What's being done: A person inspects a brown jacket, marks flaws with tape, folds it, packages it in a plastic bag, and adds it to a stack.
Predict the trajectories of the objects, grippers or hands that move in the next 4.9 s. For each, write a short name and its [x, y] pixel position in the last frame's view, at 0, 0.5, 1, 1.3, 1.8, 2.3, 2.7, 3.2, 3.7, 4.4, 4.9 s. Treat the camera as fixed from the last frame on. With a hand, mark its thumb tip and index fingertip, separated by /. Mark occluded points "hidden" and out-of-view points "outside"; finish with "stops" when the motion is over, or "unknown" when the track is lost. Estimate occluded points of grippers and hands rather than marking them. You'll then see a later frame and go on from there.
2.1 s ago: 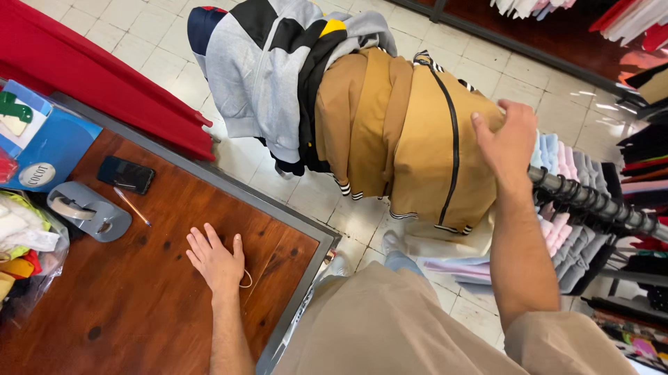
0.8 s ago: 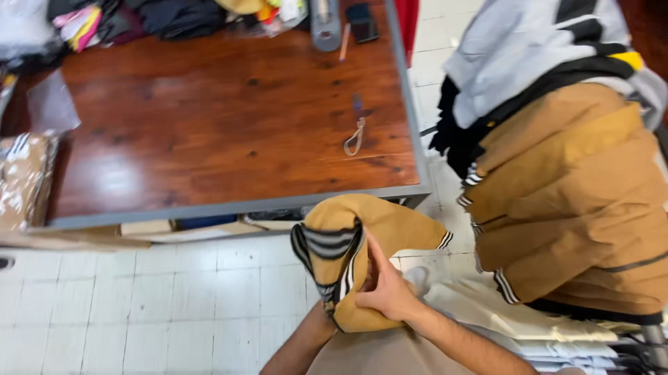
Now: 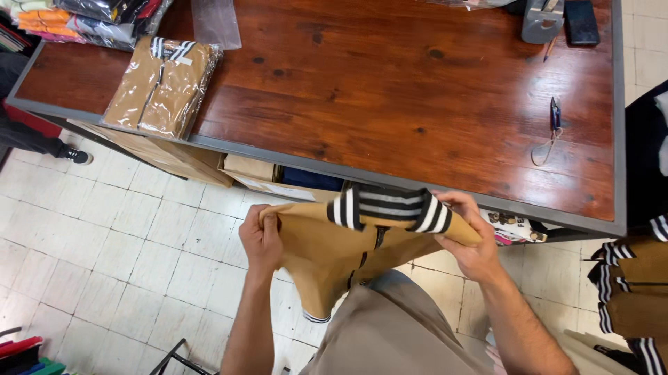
tan bomber jacket with striped trim: [350, 248] [329, 149] [357, 83] [362, 101] [370, 76] [371, 82] [368, 93] [368, 85] [365, 97] [356, 105] [356, 111]
left hand: [273, 211]/[281, 221] [203, 100]/[211, 107] outside [309, 130]/[308, 108] [327, 83]/[324, 55] [293, 169]/[293, 144] [283, 160]/[289, 147] [259, 135]/[272, 128] [308, 177]/[313, 165] [316, 173]/[319, 172] [307, 173]/[309, 173]
right hand: [431, 240]/[453, 241] [456, 174]/[451, 157] unknown

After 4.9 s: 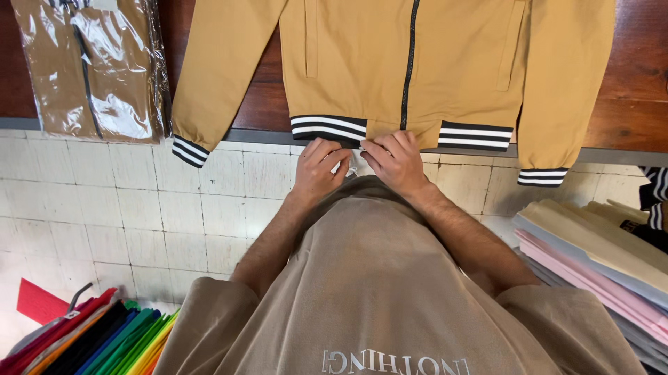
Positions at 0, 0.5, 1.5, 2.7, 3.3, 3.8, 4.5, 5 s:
tan bomber jacket with striped trim: [407, 47] [406, 67] [405, 50] outside outside outside outside outside
left hand: [350, 157]/[353, 158] [355, 146]/[361, 136] [354, 149]/[361, 144] [331, 54]/[311, 46] [324, 71]/[305, 61] [322, 53]/[335, 37] [330, 42]/[322, 35] [345, 38]/[347, 48]
right hand: [362, 152]/[362, 150] [363, 150]/[364, 156] [368, 144]/[373, 143] [483, 64]/[505, 48] [466, 67]/[489, 56] [321, 42]/[335, 63] [318, 57]/[331, 74] [320, 64]/[330, 74]

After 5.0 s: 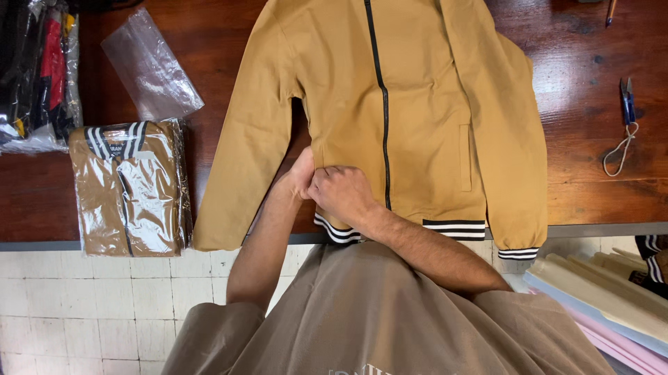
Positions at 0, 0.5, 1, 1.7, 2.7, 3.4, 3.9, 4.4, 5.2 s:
tan bomber jacket with striped trim: [384, 99] [388, 104] [382, 118] [378, 113] [376, 113] [375, 116] [380, 125] [386, 135] [381, 171]
left hand: [335, 157]/[338, 161] [336, 166]/[331, 159] [310, 178]/[309, 160] [457, 165]/[442, 171] [464, 169]/[439, 174] [459, 165]/[443, 177] [474, 201]/[456, 205] [382, 161]/[364, 142] [375, 130]/[370, 94]
right hand: [316, 187]/[325, 193] [311, 198]/[322, 201] [388, 174]/[391, 167] [469, 160]/[462, 155] [458, 146]/[452, 139] [468, 157]/[447, 144] [444, 160]/[441, 162] [448, 199]/[443, 198] [363, 100]/[387, 109]

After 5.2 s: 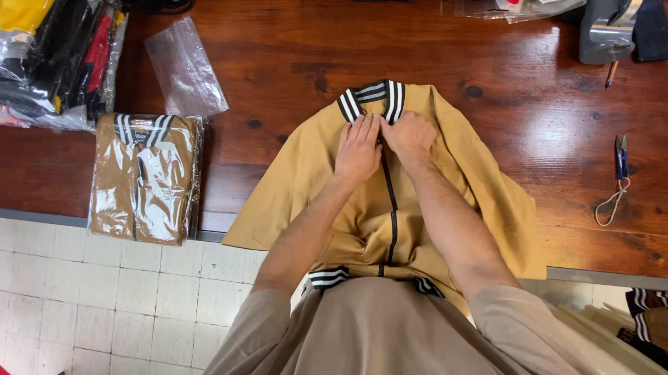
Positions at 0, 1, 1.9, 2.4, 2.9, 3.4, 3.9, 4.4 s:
tan bomber jacket with striped trim: [386, 187] [391, 188] [392, 186] [392, 193] [456, 156] [623, 102] [465, 160] [429, 164]
left hand: [385, 149]/[384, 115] [378, 147]/[373, 125] [284, 177]/[264, 158] [299, 195]/[288, 203] [310, 41]/[301, 67] outside [363, 137]/[348, 120] [336, 175]/[338, 179]
right hand: [377, 120]/[399, 131] [383, 126]/[403, 131] [461, 168]/[491, 147] [458, 189]/[473, 182] [613, 155]/[623, 153] outside [374, 256]/[369, 229] [469, 182]/[479, 169]

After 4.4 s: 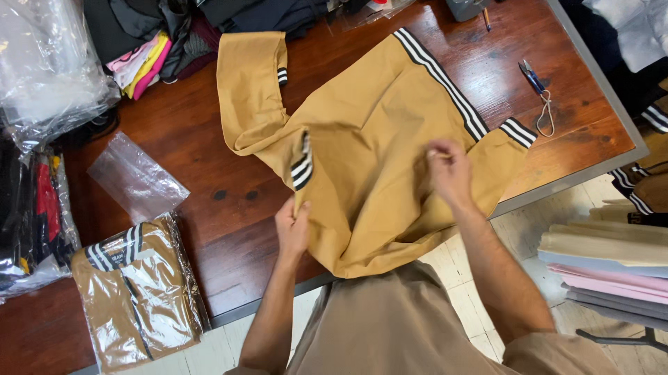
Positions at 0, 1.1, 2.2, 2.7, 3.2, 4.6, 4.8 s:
tan bomber jacket with striped trim: [381, 161] [365, 179] [374, 176] [377, 168] stops
left hand: [309, 208]/[312, 211] [290, 220]/[257, 207] [347, 316]/[342, 302] [270, 224]/[253, 223] [266, 240]/[263, 253] [317, 238]/[320, 246] [304, 201]/[312, 198]
right hand: [421, 160]/[423, 146] [452, 173]/[481, 145] [515, 217]/[505, 215] [496, 148]/[500, 139] [501, 138]/[507, 136] [408, 205]/[413, 206] [355, 267]/[359, 253]

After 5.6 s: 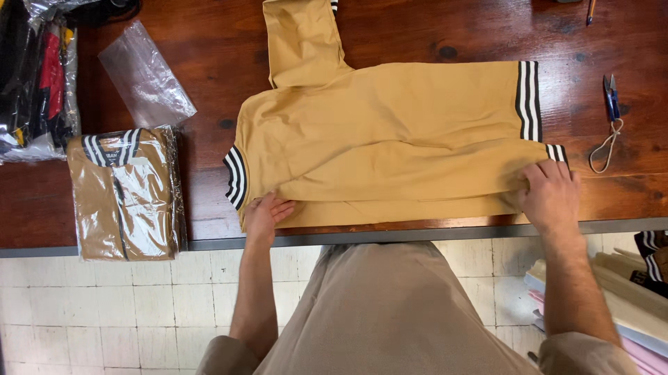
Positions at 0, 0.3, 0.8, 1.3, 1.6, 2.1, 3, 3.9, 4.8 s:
tan bomber jacket with striped trim: [386, 146] [387, 144] [391, 147] [394, 144] [389, 147] [392, 147] [387, 158] [385, 185] [389, 185]
left hand: [274, 193]/[279, 199] [272, 209]/[270, 207] [290, 215]/[278, 245] [359, 145]/[356, 152] [382, 177]/[377, 155] [388, 194]/[375, 153] [292, 83]/[265, 77] [260, 185]/[262, 179] [247, 151]/[245, 142]
right hand: [519, 193]/[523, 177] [580, 198]/[573, 191] [574, 183]/[598, 188] [566, 186]/[584, 202] [570, 177]/[580, 189] [479, 188]/[492, 171] [511, 102]/[519, 68] [524, 185]/[513, 175] [461, 166]/[480, 138]

